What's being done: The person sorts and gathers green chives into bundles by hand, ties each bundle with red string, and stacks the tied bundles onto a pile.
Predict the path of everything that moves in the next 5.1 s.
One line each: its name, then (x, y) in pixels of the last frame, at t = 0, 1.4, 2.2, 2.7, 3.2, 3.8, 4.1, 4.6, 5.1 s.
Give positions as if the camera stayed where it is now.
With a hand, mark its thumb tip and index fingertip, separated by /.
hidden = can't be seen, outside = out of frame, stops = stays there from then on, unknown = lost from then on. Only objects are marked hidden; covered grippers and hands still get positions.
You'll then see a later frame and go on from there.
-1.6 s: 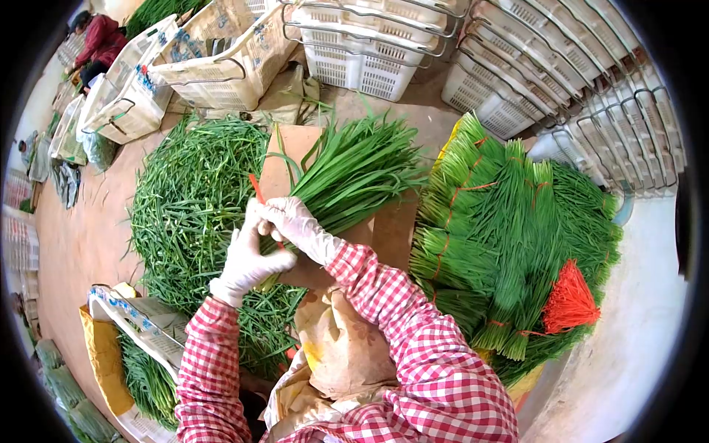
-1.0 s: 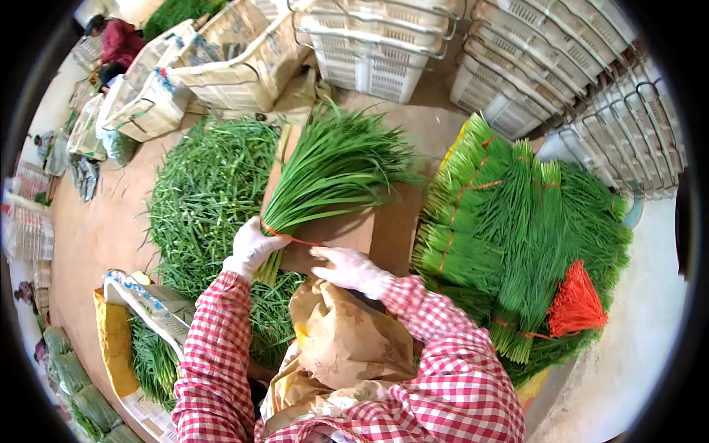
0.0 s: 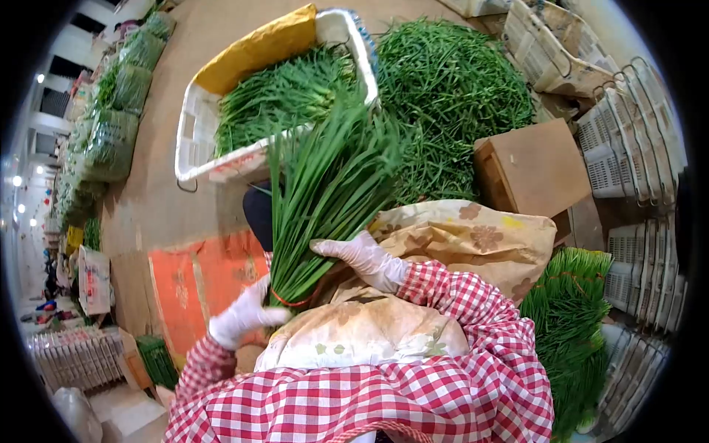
bundle of green chives tied with red string: (316, 205) (324, 235) (312, 240) (322, 249) (322, 245) (311, 248) (310, 245) (314, 237) (354, 213)
left hand: (292, 313)/(297, 273) (278, 263)/(303, 244) (285, 267)/(303, 246) (291, 264)/(305, 248) (286, 266)/(303, 248) (279, 269)/(284, 246) (279, 265)/(283, 245) (282, 274)/(284, 250) (314, 285)/(331, 269)
right hand: (315, 245)/(310, 231) (377, 235)/(372, 222) (329, 248)/(334, 239) (304, 296)/(310, 299) (366, 231)/(366, 218) (324, 251)/(333, 226) (319, 251)/(323, 236) (320, 247)/(328, 255) (282, 240)/(288, 224)

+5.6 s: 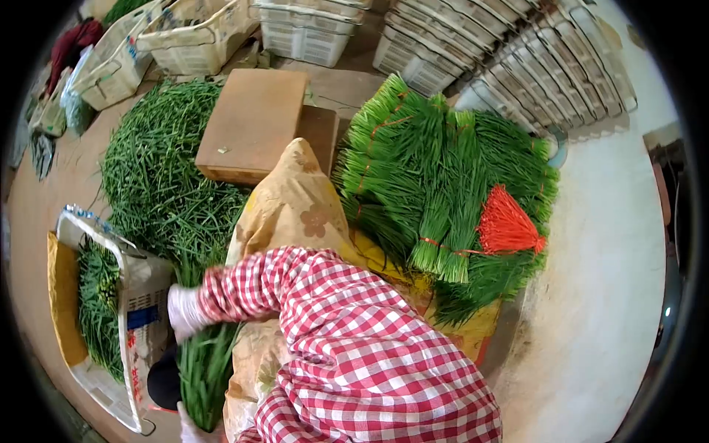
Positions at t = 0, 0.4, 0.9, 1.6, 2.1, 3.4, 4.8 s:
bundle of green chives tied with red string: (205, 354) (149, 279) (362, 229) (417, 124) (404, 117) stops
left hand: (203, 408)/(179, 395) (75, 353)/(48, 325) (185, 177)/(198, 114) (140, 289)/(133, 283) (186, 301)/(179, 289) (191, 291)/(189, 284) (169, 274)/(167, 272)
right hand: (186, 339)/(186, 324) (160, 382)/(67, 323) (379, 216)/(370, 204) (429, 137)/(438, 123) (405, 288)/(408, 291) (452, 285)/(450, 290) (438, 208)/(434, 208)

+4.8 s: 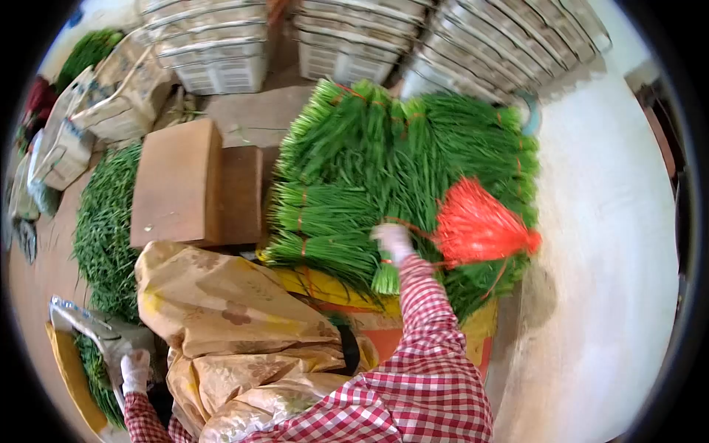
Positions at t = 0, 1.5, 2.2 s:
single red string: (417, 229) (162, 165) (162, 165)
left hand: (143, 353)/(142, 350) (182, 203)/(171, 181) (180, 204)/(170, 181)
right hand: (391, 231)/(387, 232) (219, 148)/(220, 150) (354, 130)/(355, 138)

